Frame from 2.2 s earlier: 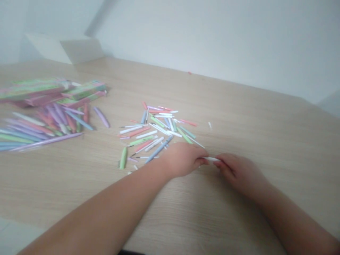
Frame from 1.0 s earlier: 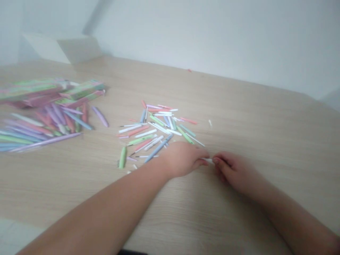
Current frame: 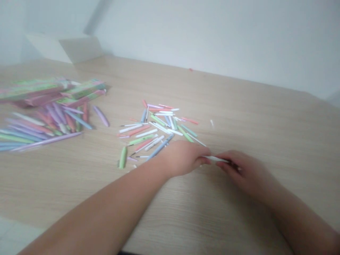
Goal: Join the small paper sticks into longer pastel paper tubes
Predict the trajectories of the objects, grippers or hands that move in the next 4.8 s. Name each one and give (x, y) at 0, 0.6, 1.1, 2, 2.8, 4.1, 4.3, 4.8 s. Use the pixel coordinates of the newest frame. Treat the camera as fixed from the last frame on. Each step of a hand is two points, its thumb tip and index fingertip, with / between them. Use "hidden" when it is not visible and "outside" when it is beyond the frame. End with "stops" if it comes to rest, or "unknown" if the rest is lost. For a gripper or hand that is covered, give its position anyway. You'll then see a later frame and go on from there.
white pen: (214, 159) (214, 164) (199, 152) (190, 159) (180, 159) (103, 138) (96, 135) (97, 133)
left hand: (209, 161)/(205, 159) (211, 166)/(203, 161) (190, 121)/(195, 134) (200, 134)/(191, 146) (194, 124)/(185, 137) unknown
right hand: (217, 163)/(214, 161) (217, 161)/(222, 177) (206, 159)/(202, 174) (198, 167)/(193, 159) (207, 160)/(205, 151) (197, 162)/(192, 146) stops

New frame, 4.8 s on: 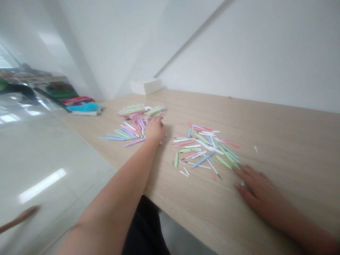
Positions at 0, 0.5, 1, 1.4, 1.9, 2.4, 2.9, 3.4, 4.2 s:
long blue pen tube: (202, 160) (202, 160) (209, 163) (215, 156) (212, 151) (204, 144) (204, 144) (204, 143) (201, 142)
left hand: (163, 124)/(165, 119) (209, 154)/(210, 150) (218, 157)/(218, 157) (211, 162)/(222, 156) (205, 152)/(214, 150) (196, 145)/(199, 146) (195, 142)/(199, 142) (199, 145)/(203, 145) (191, 143)/(194, 143)
right hand: (238, 185)/(232, 168) (238, 186)/(233, 168) (236, 188)/(227, 177) (239, 186)/(231, 175) (241, 188)/(231, 176) unknown

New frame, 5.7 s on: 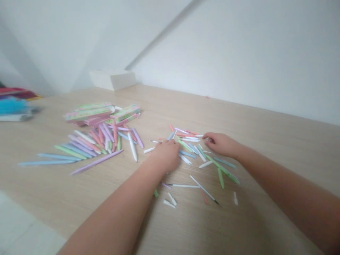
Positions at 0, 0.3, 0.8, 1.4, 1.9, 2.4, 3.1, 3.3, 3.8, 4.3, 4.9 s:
small blue pen piece: hidden hidden hidden hidden (239, 183) (234, 186) (233, 187) (233, 187) (233, 188) (230, 188) (227, 191)
left hand: (177, 153)/(177, 152) (177, 153)/(177, 152) (179, 152)/(182, 149) (237, 191)/(237, 187) (225, 183)/(229, 181) (229, 191)/(231, 187) (227, 190)/(228, 190) (227, 190)/(229, 189) (229, 192)/(232, 190) (231, 194)/(227, 189) (231, 205)/(229, 191)
right hand: (207, 142)/(203, 140) (200, 138)/(198, 139) (206, 135)/(206, 138) (230, 185)/(224, 186) (242, 185)/(244, 186) (239, 188)/(240, 186) (237, 189)/(237, 185) (238, 189)/(238, 178) (238, 190)/(237, 179) (234, 191)/(231, 187) (232, 199)/(227, 190)

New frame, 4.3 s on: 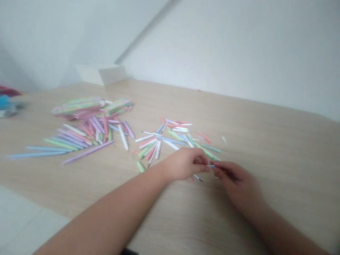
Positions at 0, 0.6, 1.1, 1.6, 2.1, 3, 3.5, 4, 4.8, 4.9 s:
blue pen barrel: (159, 129) (159, 129) (159, 129) (159, 129) (169, 135) (196, 152) (200, 153) (205, 166) (206, 155) (199, 163)
small blue pen piece: (211, 166) (209, 170) (209, 170) (210, 170) (209, 172) (214, 169) (216, 167) (220, 167) hidden hidden
left hand: (210, 171)/(208, 167) (210, 179)/(211, 169) (216, 167)/(212, 162) (162, 131)/(159, 132) (163, 124)/(163, 123) (198, 153)/(194, 144) (199, 157)/(207, 142) (206, 169)/(209, 166) (207, 160)/(213, 151) (205, 159)/(212, 150)
right hand: (215, 168)/(213, 166) (212, 175)/(209, 169) (210, 175)/(208, 165) (207, 175)/(207, 166) (206, 176)/(207, 168) (210, 172)/(212, 169) (213, 171)/(215, 167) (217, 169)/(222, 166) (215, 170)/(214, 162) (215, 170)/(214, 162)

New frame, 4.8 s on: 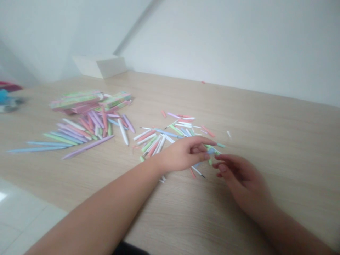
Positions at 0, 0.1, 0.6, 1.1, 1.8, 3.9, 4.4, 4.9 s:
blue pen barrel: (210, 150) (202, 159) (210, 159) (205, 157) (206, 164) (204, 157) stops
left hand: (211, 156)/(217, 146) (209, 155)/(217, 145) (208, 145)/(204, 143) (204, 147)/(203, 152) (206, 152)/(204, 159) (196, 148)/(196, 151) (193, 151)/(193, 152) (194, 157)/(195, 154)
right hand: (219, 166)/(218, 158) (220, 167)/(218, 158) (218, 164)/(210, 158) (216, 166)/(205, 158) (212, 173)/(207, 161) unknown

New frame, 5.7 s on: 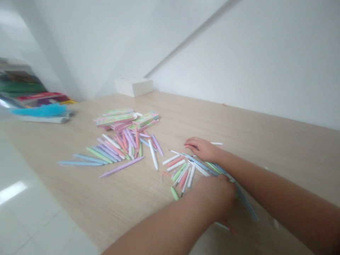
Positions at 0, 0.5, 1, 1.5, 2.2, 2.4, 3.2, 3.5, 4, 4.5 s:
thin light blue pen piece: hidden hidden hidden hidden (254, 247) (251, 239) (242, 216) (252, 202) stops
left hand: (234, 211)/(230, 194) (231, 227)/(232, 195) (232, 207)/(232, 190) (226, 191)/(228, 189) (223, 181)/(223, 177) (227, 176)/(230, 176) (236, 178)/(235, 176) (245, 196)/(240, 192) (248, 201)/(244, 197) (249, 201)/(245, 197)
right hand: (188, 146)/(184, 146) (182, 152)/(181, 153) (184, 150)/(182, 146) (197, 143)/(195, 140) (248, 234)/(252, 242) (246, 233)/(246, 236) (247, 218)/(245, 220) (255, 206)/(249, 201) (258, 203)/(254, 201) (258, 205)/(256, 204)

